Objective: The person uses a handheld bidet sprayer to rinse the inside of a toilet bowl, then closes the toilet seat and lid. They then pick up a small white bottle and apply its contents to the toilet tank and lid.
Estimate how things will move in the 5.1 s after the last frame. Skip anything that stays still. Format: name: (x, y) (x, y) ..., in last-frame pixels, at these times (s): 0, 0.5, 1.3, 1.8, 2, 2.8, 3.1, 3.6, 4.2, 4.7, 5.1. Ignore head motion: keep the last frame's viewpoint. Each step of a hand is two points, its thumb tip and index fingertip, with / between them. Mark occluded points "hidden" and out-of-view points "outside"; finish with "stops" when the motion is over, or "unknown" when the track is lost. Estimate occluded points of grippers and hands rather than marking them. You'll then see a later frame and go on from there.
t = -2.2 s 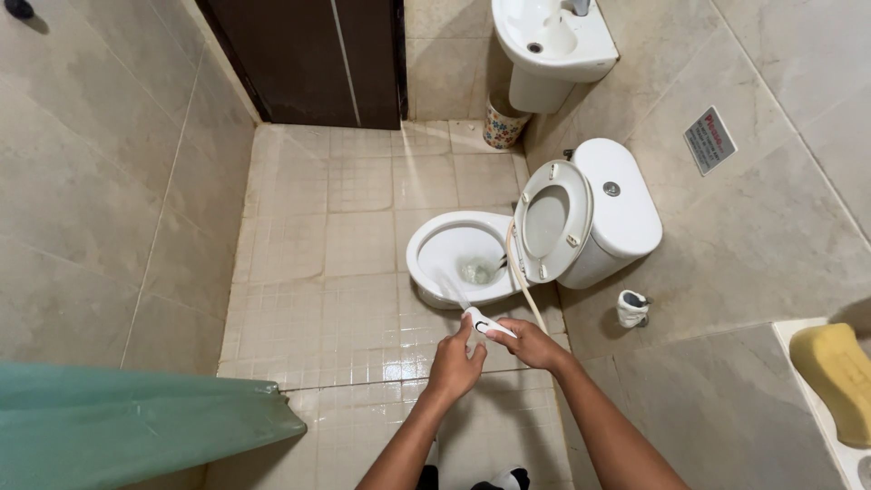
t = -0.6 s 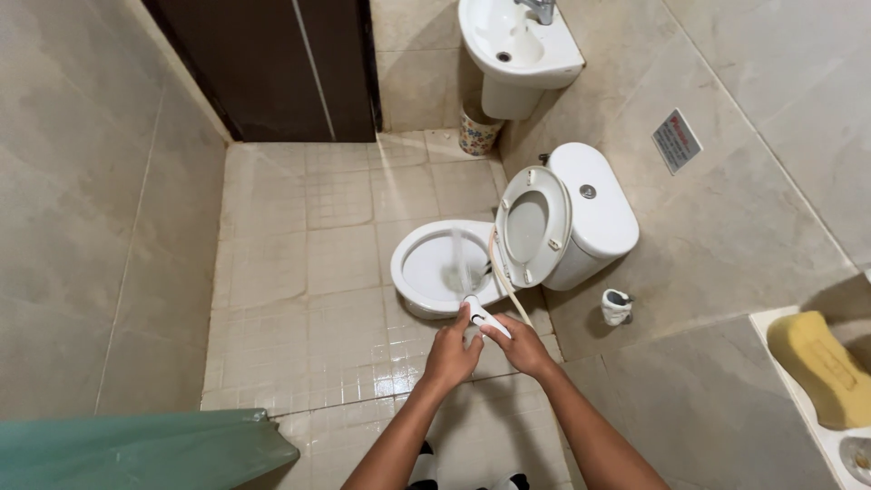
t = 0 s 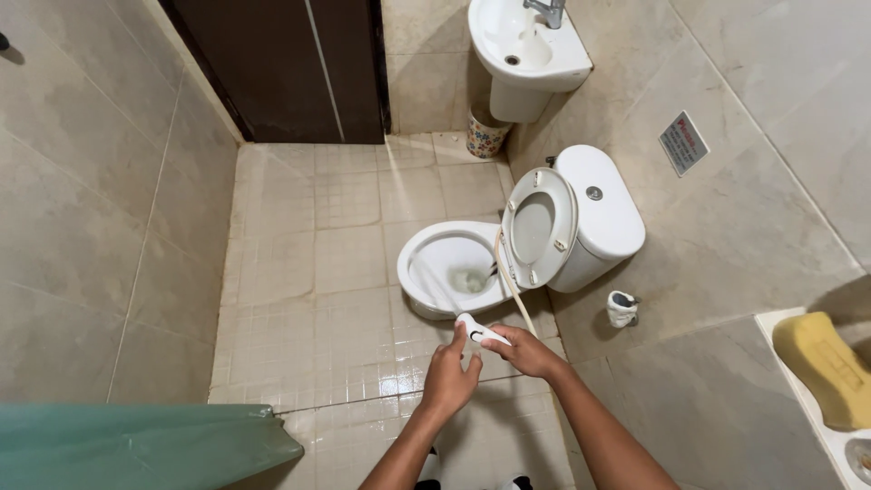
white handheld bidet sprayer: (479, 332) (514, 326) (556, 311) (571, 317) (568, 322) (595, 326) (595, 322) (578, 307) (594, 320) (603, 333) (591, 334)
left hand: (477, 356)/(458, 322) (513, 344)/(499, 309) (556, 330)/(550, 294) (572, 334)/(569, 299) (568, 339)/(567, 305) (594, 341)/(599, 309) (596, 340)/(598, 305) (580, 330)/(579, 294) (595, 341)/(600, 307) (605, 354)/(617, 321) (592, 353)/(600, 321)
right hand: (483, 343)/(482, 343) (514, 340)/(513, 331) (551, 326)/(552, 317) (566, 331)/(560, 324) (563, 336)/(555, 332) (586, 339)/(579, 331) (585, 335)/(575, 329) (571, 324)/(563, 313) (582, 335)/(573, 328) (599, 350)/(579, 336) (581, 349)/(567, 342)

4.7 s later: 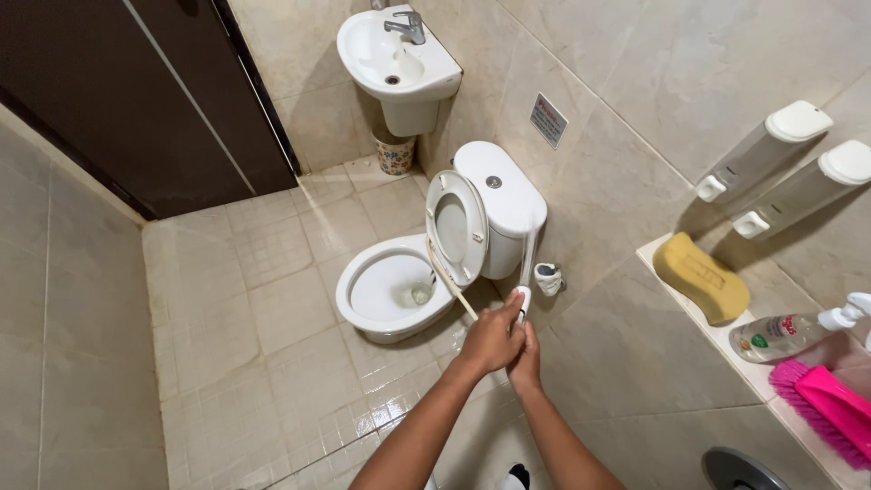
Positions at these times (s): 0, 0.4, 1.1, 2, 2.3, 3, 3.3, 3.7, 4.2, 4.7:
white handheld bidet sprayer: (521, 306) (511, 311) (510, 306) (502, 289) (488, 288) (465, 302) (468, 315) (482, 310) (468, 318) (462, 312)
left hand: (519, 327)/(522, 293) (510, 329)/(510, 297) (508, 324)/(507, 291) (501, 308)/(495, 274) (487, 311)/(480, 274) (466, 324)/(456, 289) (469, 332)/(460, 302) (484, 331)/(475, 295) (467, 335)/(457, 302) (461, 332)/(445, 304)
right hand: (529, 322)/(508, 316) (512, 327)/(498, 325) (507, 321)/(497, 316) (500, 305)/(493, 300) (489, 306)/(482, 301) (467, 318)/(462, 322) (470, 329)/(464, 339) (483, 324)/(479, 332) (468, 331)/(467, 344) (463, 329)/(461, 330)

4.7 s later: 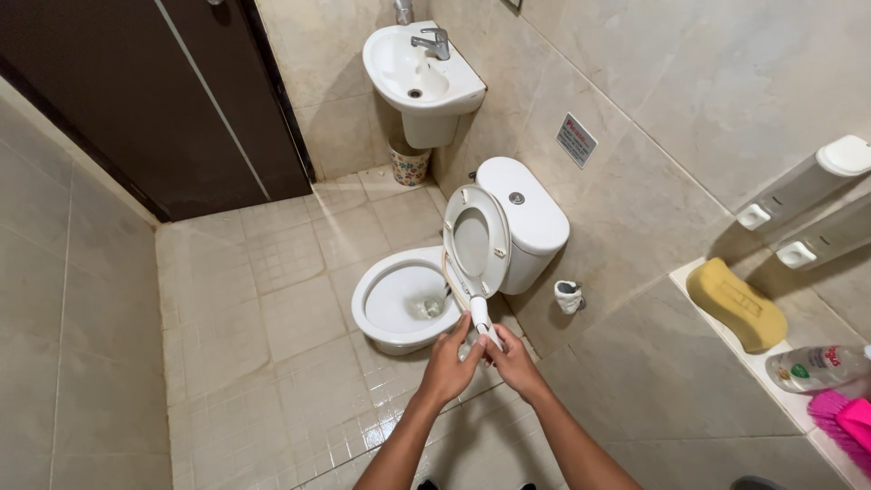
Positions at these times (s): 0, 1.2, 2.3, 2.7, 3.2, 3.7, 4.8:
white handheld bidet sprayer: (482, 320) (481, 262) (483, 223) (447, 227) (397, 211) (400, 198) (458, 135)
left hand: (483, 340)/(466, 311) (492, 285)/(477, 268) (431, 261)/(429, 255) (391, 266)/(390, 265) (351, 248)/(349, 249) (358, 235)/(358, 236) (455, 152)/(448, 131)
right hand: (483, 337)/(479, 338) (472, 270)/(481, 251) (499, 215)/(487, 205) (462, 220)/(451, 212) (407, 206)/(407, 194) (405, 192)/(406, 184) (467, 145)/(456, 135)

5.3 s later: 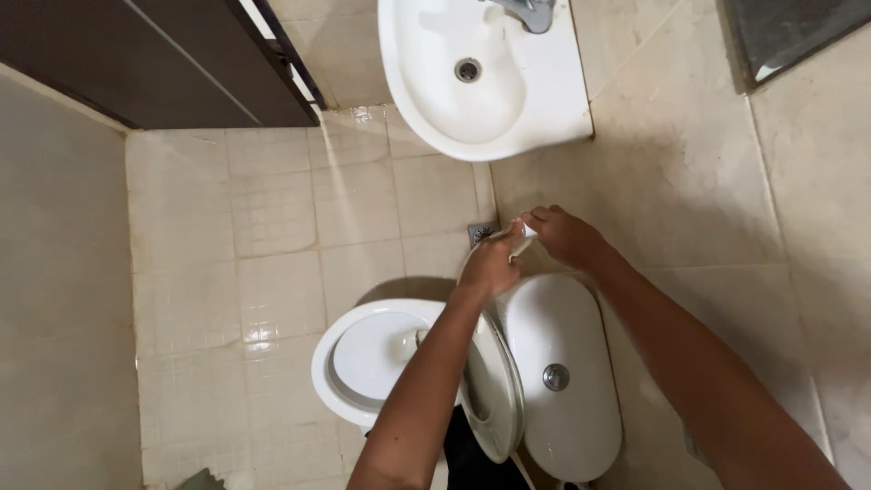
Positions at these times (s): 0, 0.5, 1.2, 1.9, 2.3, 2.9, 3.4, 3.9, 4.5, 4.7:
white handheld bidet sprayer: (525, 234) (531, 236) (525, 242) (520, 249) (524, 249) (555, 227) stops
left hand: (516, 260)/(521, 218) (526, 262)/(524, 223) (519, 268)/(519, 238) (521, 271)/(515, 245) (523, 275)/(519, 244) (506, 282)/(506, 251) (486, 307)/(493, 269) (479, 334)/(490, 292) (488, 384)/(494, 340) (492, 418)/(496, 368)
right hand: (541, 236)/(524, 218) (550, 239)/(529, 225) (536, 246)/(524, 239) (533, 254)/(524, 251) (535, 249)/(531, 248) (550, 273)/(557, 241) (561, 334)/(581, 301) (561, 410)/(589, 383) (580, 453)/(610, 427) (584, 475)/(614, 444)

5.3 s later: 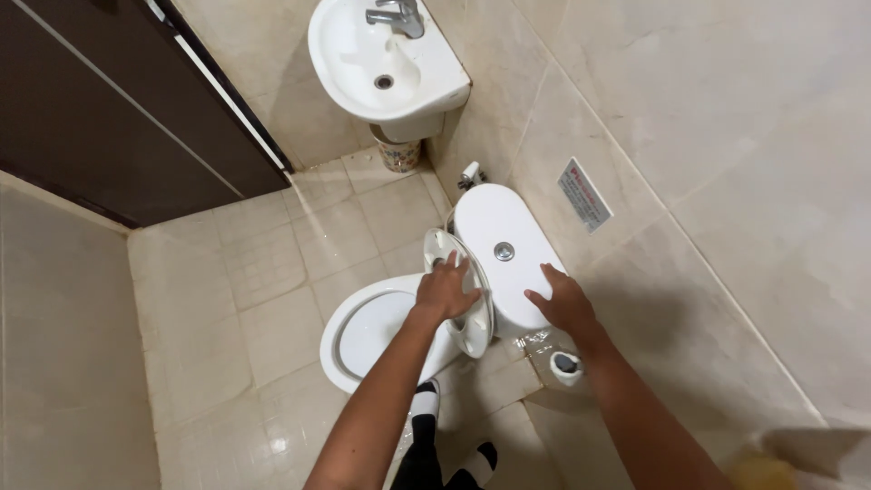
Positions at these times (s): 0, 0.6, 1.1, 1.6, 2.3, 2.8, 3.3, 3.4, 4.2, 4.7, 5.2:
left hand: (481, 294)/(464, 256) (503, 268)/(488, 228) (503, 263)/(488, 234) (506, 260)/(492, 234) (512, 260)/(495, 231) (515, 262)/(494, 231) (514, 257)/(495, 227) (512, 254)/(495, 226) (514, 253)/(496, 226) (511, 251)/(497, 225) (504, 248)/(492, 230)
right hand: (527, 294)/(543, 264) (516, 267)/(530, 238) (510, 269)/(524, 252) (514, 267)/(528, 253) (513, 260)/(534, 250) (518, 252)/(532, 251) (526, 241)/(539, 252) (517, 250)/(534, 251) (512, 261)/(531, 250) (511, 257)/(531, 246) (513, 261)/(530, 243)

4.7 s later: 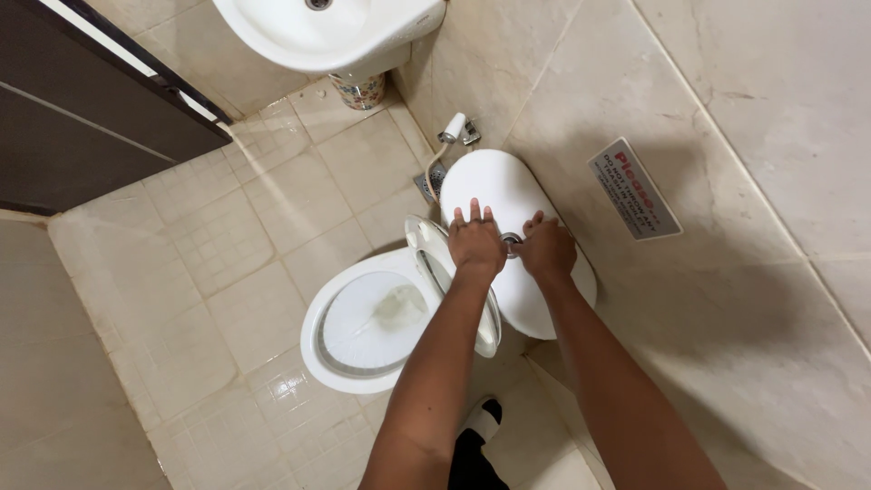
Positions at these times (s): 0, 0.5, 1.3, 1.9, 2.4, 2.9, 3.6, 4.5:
left hand: (506, 244)/(486, 207) (498, 244)/(481, 216) (428, 311)/(417, 268) (406, 372)/(392, 322) (383, 385)/(367, 335) (376, 389)/(366, 340) (416, 380)/(410, 329) (483, 354)/(486, 305)
right hand: (507, 250)/(530, 231) (508, 252)/(528, 224) (512, 303)/(528, 266) (503, 339)/(518, 291) (492, 356)/(501, 305) (498, 369)/(515, 316) (525, 367)/(538, 321) (514, 341)/(519, 309)

